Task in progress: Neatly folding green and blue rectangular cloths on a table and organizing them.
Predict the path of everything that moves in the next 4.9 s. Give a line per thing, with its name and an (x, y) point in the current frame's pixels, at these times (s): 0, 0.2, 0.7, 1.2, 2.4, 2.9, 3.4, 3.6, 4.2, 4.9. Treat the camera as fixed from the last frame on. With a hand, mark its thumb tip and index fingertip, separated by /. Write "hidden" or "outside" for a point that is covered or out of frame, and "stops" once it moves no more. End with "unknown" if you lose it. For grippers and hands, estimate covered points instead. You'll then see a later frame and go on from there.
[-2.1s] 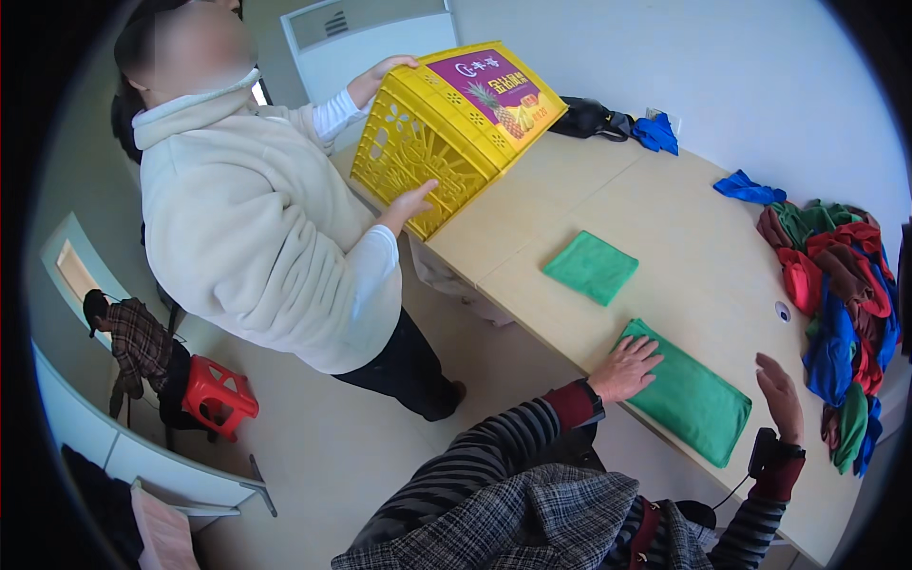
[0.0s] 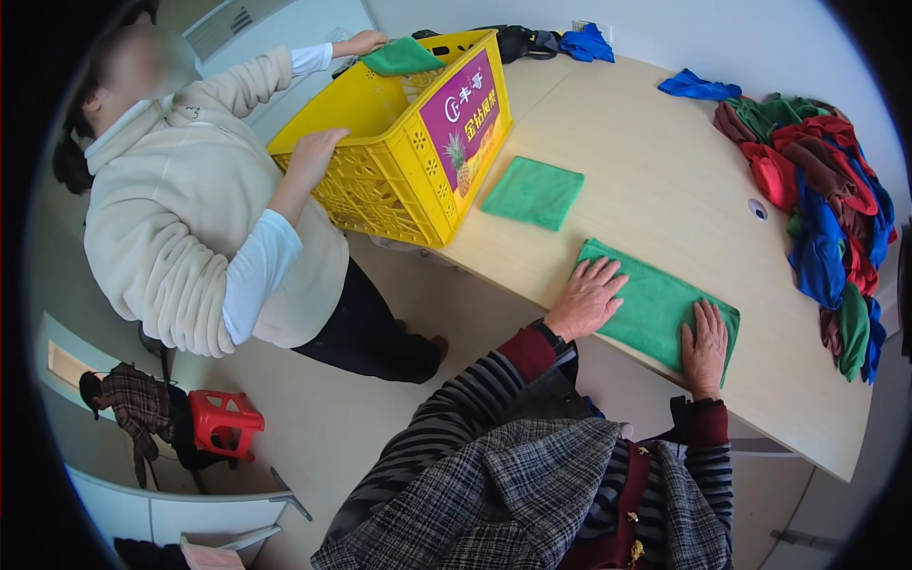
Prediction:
yellow plastic crate: (399, 142) (399, 142) (399, 142) (399, 142) (399, 142) (399, 142) (435, 124) (432, 113) (438, 116) (438, 116)

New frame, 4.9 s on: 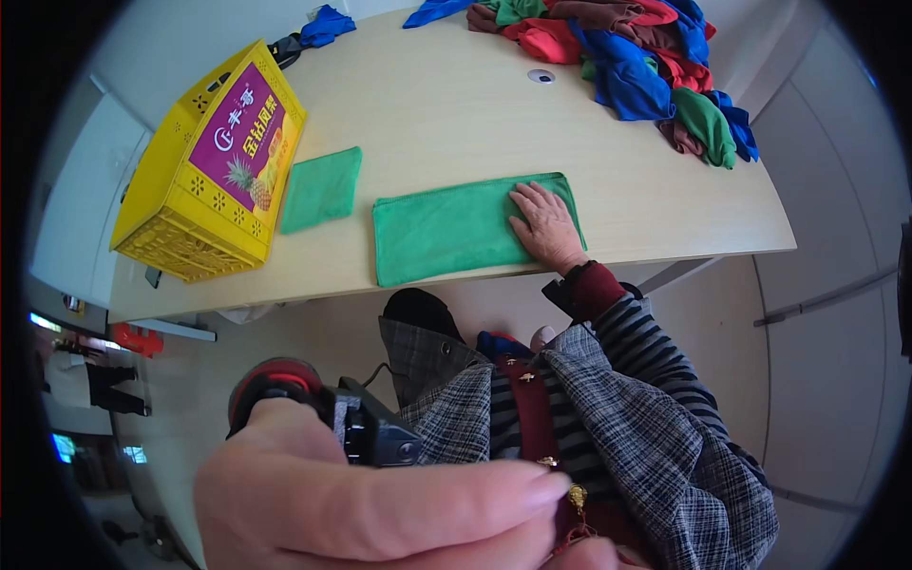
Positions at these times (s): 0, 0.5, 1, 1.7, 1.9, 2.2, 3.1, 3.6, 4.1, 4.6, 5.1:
green cloth: (475, 228) (475, 228) (475, 228) (475, 228) (475, 228) (479, 221) (486, 221) (485, 221) (482, 221) (491, 221) (497, 218)
left hand: outside outside (466, 211)/(455, 208) (479, 237)/(470, 206) (436, 234)/(430, 209) (397, 247)/(390, 225) (396, 201)/(391, 193) (395, 203)/(390, 194) (390, 199)/(383, 203) (395, 209)/(381, 199) (450, 236)/(441, 204)
right hand: (522, 220)/(524, 193) (525, 213)/(523, 188) (536, 210)/(533, 185) (541, 222)/(540, 191) (527, 219)/(525, 188) (563, 228)/(561, 201) (558, 184)/(554, 171) (564, 184)/(560, 177) (561, 175)/(565, 179) (573, 192)/(576, 183) (579, 227)/(586, 204)

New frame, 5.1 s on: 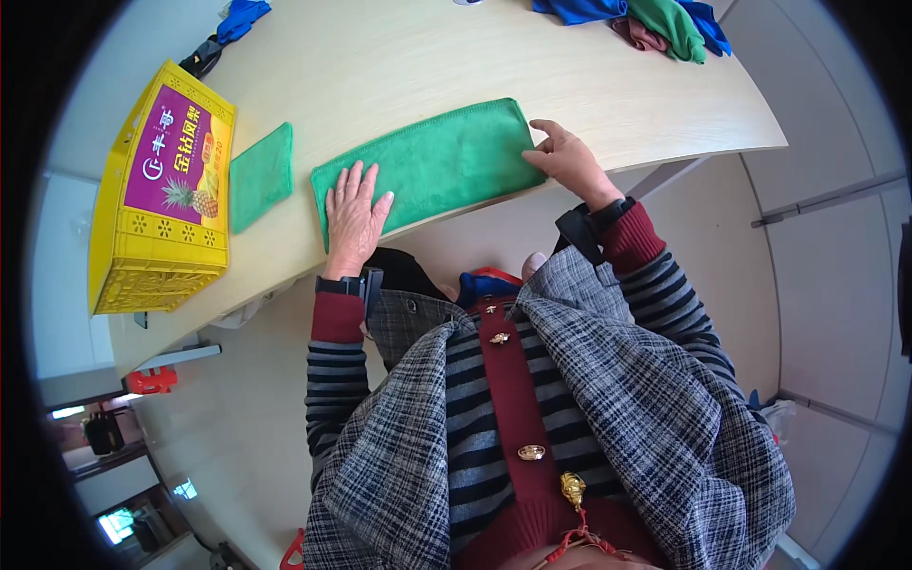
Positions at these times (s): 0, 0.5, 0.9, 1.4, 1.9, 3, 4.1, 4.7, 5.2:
green cloth: (428, 167) (421, 172) (410, 176) (406, 175) (411, 174) (419, 176) (481, 148) (499, 152) (482, 148)
left hand: (389, 197)/(372, 167) (360, 204)/(343, 179) (433, 203)/(423, 172) (373, 234)/(349, 204) (363, 209)/(346, 187) (353, 195)/(337, 197) (467, 116)/(457, 119) (470, 118)/(461, 124) (420, 172)/(412, 143)
right hand: (525, 152)/(531, 125) (535, 148)/(532, 121) (441, 178)/(432, 150) (486, 164)/(482, 133) (463, 164)/(457, 134) (448, 166)/(445, 131) (432, 239)/(430, 214) (445, 240)/(439, 224) (450, 256)/(432, 229)

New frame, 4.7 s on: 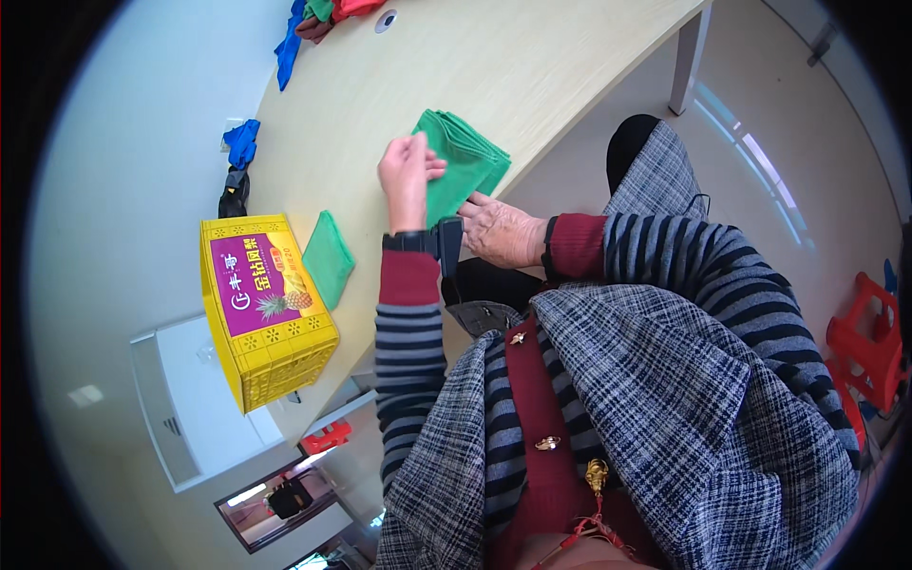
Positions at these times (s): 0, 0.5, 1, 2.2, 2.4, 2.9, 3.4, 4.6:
green cloth: (459, 164) (445, 169) (442, 177) (436, 188) (434, 190) (433, 186) (444, 168) (443, 262)
left hand: (434, 140)/(433, 146) (428, 205)/(410, 184) unknown
right hand: (480, 248)/(470, 236) (481, 265)/(461, 247) (431, 197)/(417, 164) (440, 175)/(422, 146) (436, 181)/(415, 153) (437, 175)/(415, 152) (458, 160)/(436, 139) (456, 231)/(423, 212)

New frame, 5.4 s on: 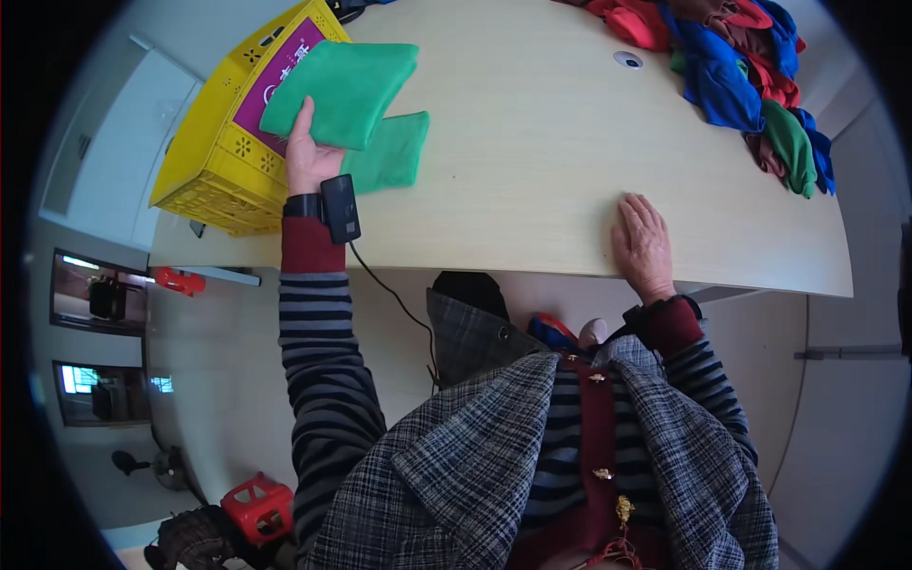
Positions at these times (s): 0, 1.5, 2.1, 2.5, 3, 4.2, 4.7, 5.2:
green cloth: (346, 91) (376, 151) stops
blue cloth: (721, 83) (721, 83) (722, 82) (742, 79) (598, 224) (596, 160) (576, 174) (572, 197)
left hand: (315, 98)/(329, 93) (487, 224)/(479, 230) (496, 222)/(487, 231) (494, 228)/(485, 236) (485, 219)/(477, 220) (455, 110)/(452, 102) (455, 130)/(456, 127) (485, 170)/(496, 146)
right hand: (621, 229)/(626, 202) (734, 165)/(729, 165) (748, 128)/(754, 128) (722, 79)/(720, 79) (516, 237)/(514, 241) (727, 95)/(713, 90) (673, 78)/(665, 72) (610, 198)/(617, 186)

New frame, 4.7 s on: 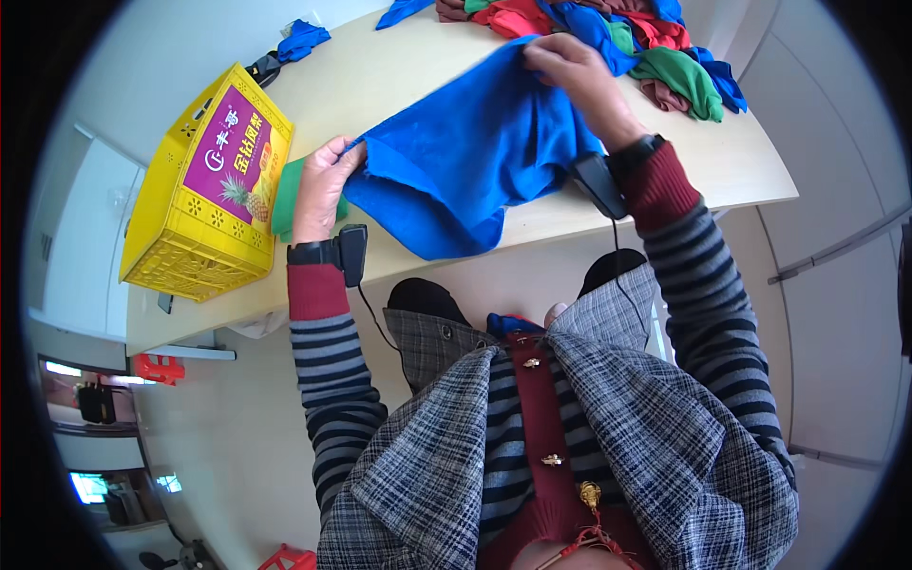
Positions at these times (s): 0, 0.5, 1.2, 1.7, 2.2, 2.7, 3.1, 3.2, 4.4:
blue cloth: (470, 154) (484, 180) (480, 175) (499, 186) (500, 192) (535, 179) (532, 98) (536, 90) (511, 155)
left hand: (366, 146)/(368, 145) (407, 181)/(411, 158) (422, 154)/(419, 148) (488, 158)/(480, 152) (493, 175)/(486, 171) (445, 203)/(445, 185) (359, 89)/(355, 73) (347, 71)/(344, 55) (288, 122)/(277, 130)
right hand: (527, 50)/(524, 48) (518, 172)/(522, 161) (537, 124)/(540, 119) (502, 159)/(497, 148) (503, 176)/(500, 163) (606, 112)/(593, 104) (700, 30)/(684, 24) (711, 23)/(695, 19) (664, 32)/(654, 40)

